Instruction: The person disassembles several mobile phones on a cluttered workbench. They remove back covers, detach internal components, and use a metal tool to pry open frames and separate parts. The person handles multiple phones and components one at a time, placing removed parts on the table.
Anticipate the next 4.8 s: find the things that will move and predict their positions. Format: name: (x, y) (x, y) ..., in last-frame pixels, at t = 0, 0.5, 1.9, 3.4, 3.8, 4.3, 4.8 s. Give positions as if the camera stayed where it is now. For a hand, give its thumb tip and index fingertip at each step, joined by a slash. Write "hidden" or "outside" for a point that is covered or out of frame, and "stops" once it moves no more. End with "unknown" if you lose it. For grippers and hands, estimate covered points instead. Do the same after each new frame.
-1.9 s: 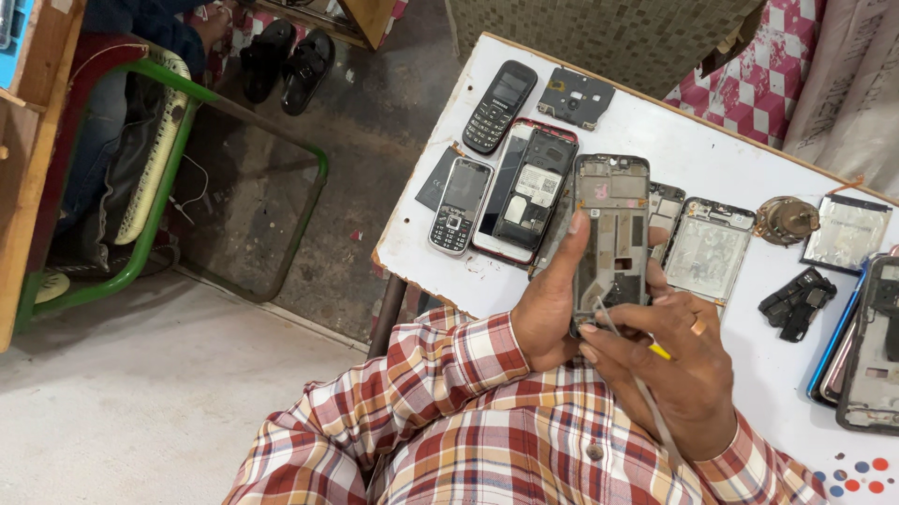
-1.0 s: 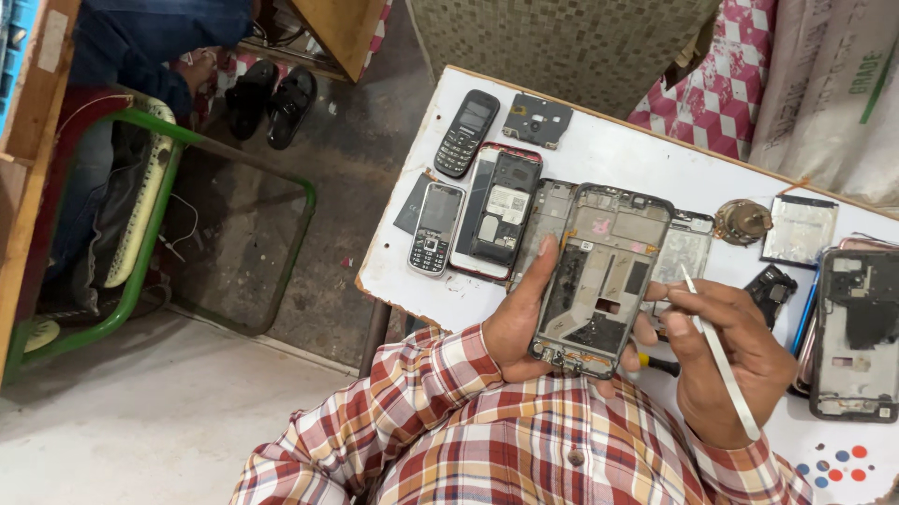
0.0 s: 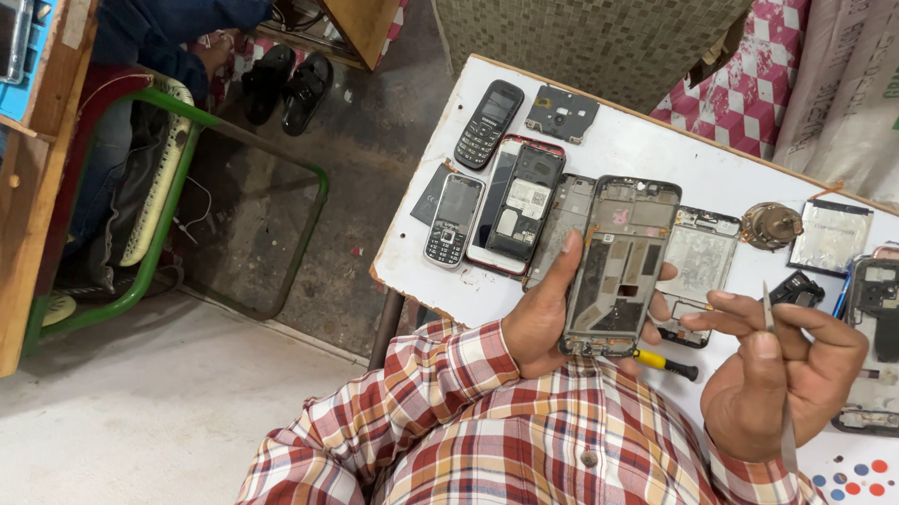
metal tweezers: (778, 376) (676, 392) (789, 342) (742, 367) (730, 386) (721, 355) (731, 346)
left hand: (567, 228)/(660, 268) (567, 237)/(653, 257) (567, 230)/(651, 265) (554, 226)/(647, 251) (559, 228)/(644, 246) (575, 245)/(649, 254) (577, 248)/(655, 264)
right hand: (769, 335)/(787, 317) (629, 362)/(633, 338) (735, 279)/(749, 276) (704, 325)/(691, 316) (680, 342)/(669, 338) (688, 323)/(695, 306) (698, 311)/(699, 301)

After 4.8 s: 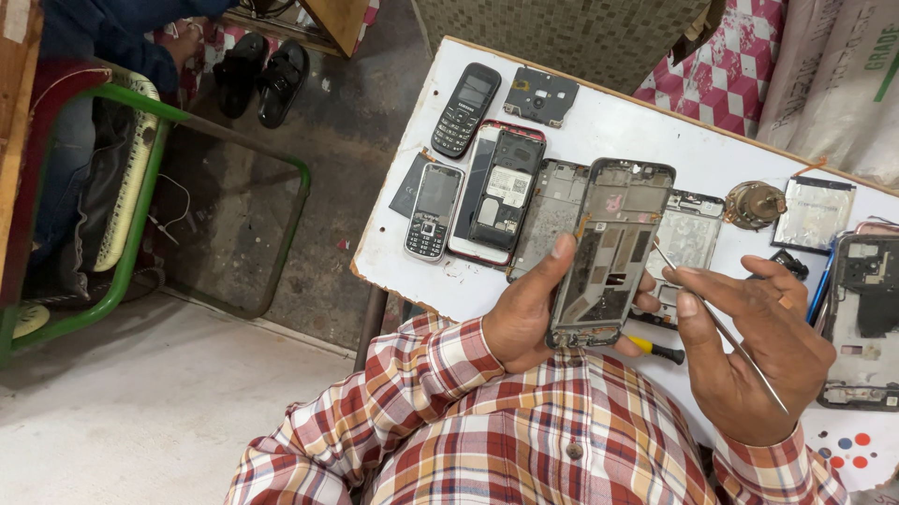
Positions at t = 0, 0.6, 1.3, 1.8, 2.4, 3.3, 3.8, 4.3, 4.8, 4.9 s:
gray smartphone midframe with pink mark: (611, 252) (597, 251) (597, 251) (586, 239) (584, 238) (555, 216) stops
metal tweezers: (719, 327) (722, 375) (713, 380) (689, 383) (698, 376) (701, 357) (657, 380) stops
left hand: (560, 233)/(641, 245) (541, 218)/(630, 226) (541, 216)/(628, 224) (536, 211)/(618, 216) (531, 213)/(617, 216) (497, 194)/(588, 189) (493, 198)/(583, 187) (495, 201)/(584, 195) stops
right hand: (685, 292)/(686, 281) (673, 335)/(663, 321) (676, 340)/(666, 326) (655, 346)/(645, 334) (658, 334)/(648, 323) (661, 319)/(655, 308) (614, 349)/(610, 342) stops

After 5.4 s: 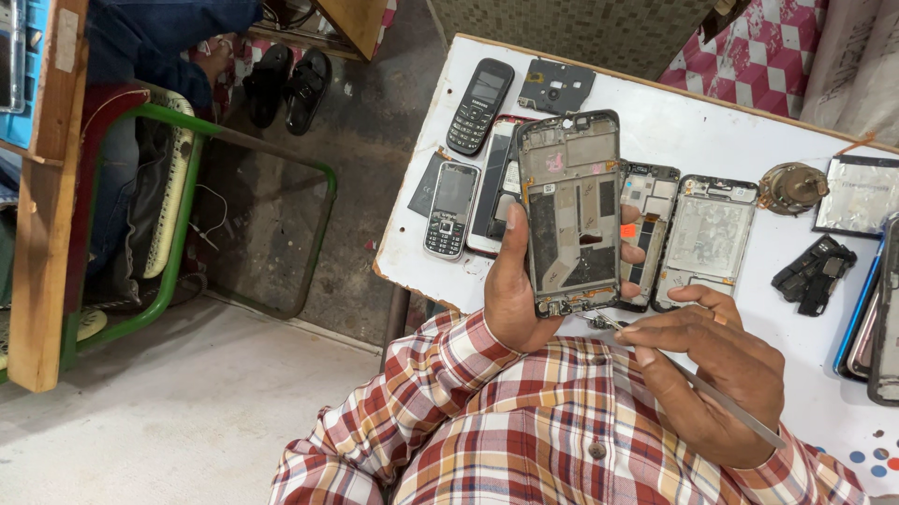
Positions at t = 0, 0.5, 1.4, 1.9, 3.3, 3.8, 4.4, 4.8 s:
gray smartphone midframe with pink mark: (572, 213) (604, 233) (586, 235) (553, 208) (575, 214) (590, 224) (612, 247) (620, 250)
metal tweezers: (691, 377) (715, 367) (704, 365) (698, 354) (704, 361) (717, 359) (755, 346) (781, 305)
left hand: (508, 206)/(606, 195) (544, 247)/(624, 211) (529, 256)/(614, 207) (496, 196)/(579, 171) (513, 199)/(605, 190) (527, 202)/(621, 201) (547, 215)/(641, 230) (556, 220)/(644, 231)
right hand: (639, 345)/(633, 340) (666, 337)/(652, 327) (654, 345)/(635, 337) (649, 325)/(650, 302) (657, 327)/(656, 311) (665, 319)/(667, 303) (702, 296)/(696, 281) (728, 259)/(731, 240)

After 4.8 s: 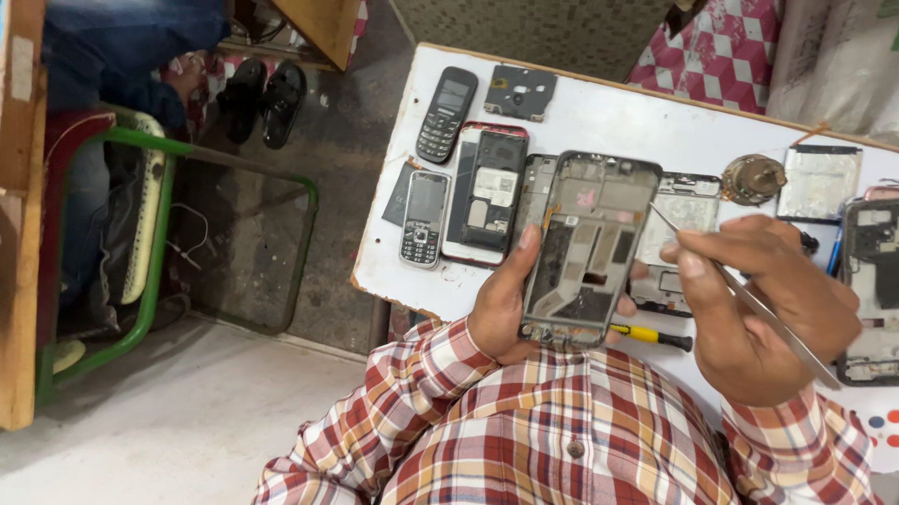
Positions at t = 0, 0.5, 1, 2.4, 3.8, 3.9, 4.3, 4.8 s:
gray smartphone midframe with pink mark: (591, 248) (559, 228) (558, 228) (562, 226) (533, 208) (516, 195) (343, 202) (272, 212)
metal tweezers: (743, 295) (623, 372) (611, 373) (614, 348) (652, 352) (662, 352) (691, 352) (698, 347)
left hand: (527, 222)/(614, 228) (514, 218)/(582, 210) (515, 221)/(582, 212) (521, 230)/(590, 227) (473, 195)/(560, 183) (456, 198)/(535, 170) (353, 241)/(320, 199) (281, 228)/(270, 198)
right hand: (690, 252)/(692, 233) (575, 341)/(575, 325) (570, 344)/(565, 330) (575, 308)/(565, 296) (612, 322)/(615, 315) (623, 321)/(624, 312) (647, 330)/(651, 314) (655, 316)/(663, 311)

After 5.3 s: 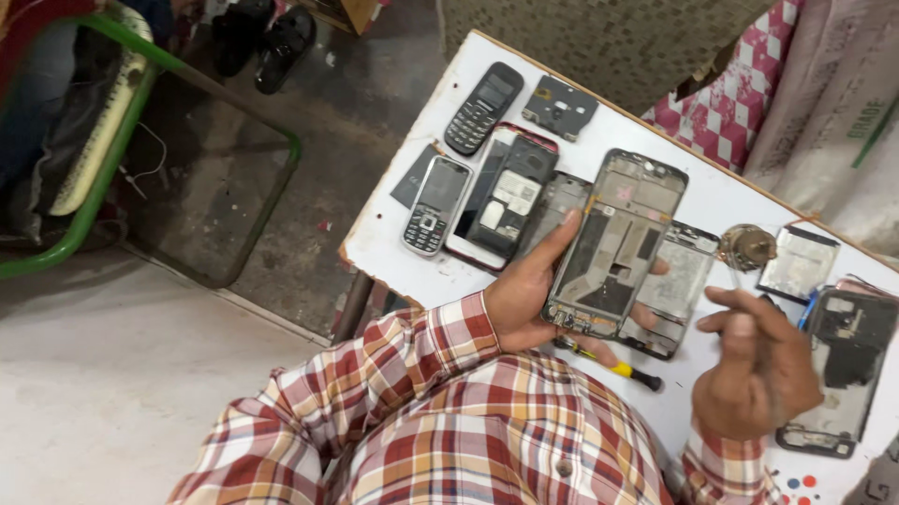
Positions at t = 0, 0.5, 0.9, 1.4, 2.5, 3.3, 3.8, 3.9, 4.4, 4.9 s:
gray smartphone midframe with pink mark: (615, 244) (640, 253) (633, 252) (638, 254) (630, 249) (630, 242) (632, 241) (633, 244) (636, 255) (633, 259)
metal tweezers: (761, 351) (821, 261) (757, 247) (744, 244) (745, 251) (740, 276) (761, 277) (737, 274) (735, 279) (759, 277)
left hand: (566, 209)/(648, 224) (592, 212)/(669, 232) (583, 215)/(657, 232) (592, 221)/(659, 240) (578, 217)/(648, 231) (576, 211)/(648, 224) (576, 214)/(646, 224) (580, 214)/(649, 227) (586, 223)/(652, 244) (593, 232)/(649, 253)
right hand: (746, 313)/(746, 294) (786, 239)/(806, 213) (735, 236)/(745, 202) (710, 234)/(724, 210) (720, 241)/(735, 208) (721, 244)/(717, 242) (760, 277)/(776, 254) (740, 271)/(754, 249) (727, 271)/(727, 245) (742, 260)/(735, 247)

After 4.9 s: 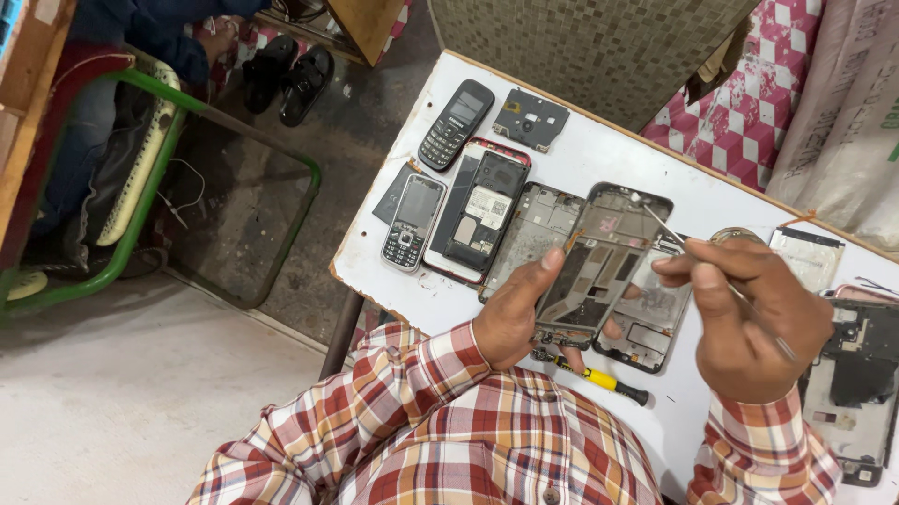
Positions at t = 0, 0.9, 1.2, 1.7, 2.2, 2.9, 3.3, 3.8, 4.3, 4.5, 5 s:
gray smartphone midframe with pink mark: (600, 267) (599, 271) (603, 276) (611, 301) (597, 287) (591, 279) (583, 289) (572, 295) (574, 290) (575, 290) (571, 301)
metal tweezers: (719, 281) (733, 274) (756, 272) (795, 288) (819, 283) (721, 313) (750, 279) (753, 302) (731, 319) (710, 316) (735, 294)
left hand: (553, 243)/(621, 258) (551, 243)/(617, 253) (558, 246)/(624, 267) (568, 257)/(629, 296) (553, 243)/(619, 276) (558, 247)/(611, 273) (554, 268)/(587, 307) (527, 252)/(595, 286) (531, 252)/(593, 282) (537, 255)/(590, 284) (538, 279)/(575, 317)
right hand: (700, 264)/(695, 250) (710, 254)/(697, 244) (735, 254)/(714, 247) (745, 270)/(738, 272) (764, 256)/(760, 265) (678, 271)/(705, 273) (695, 263)/(699, 266) (688, 282)/(696, 280) (677, 279)/(697, 278) (663, 275)/(684, 279) (675, 282)/(683, 280)

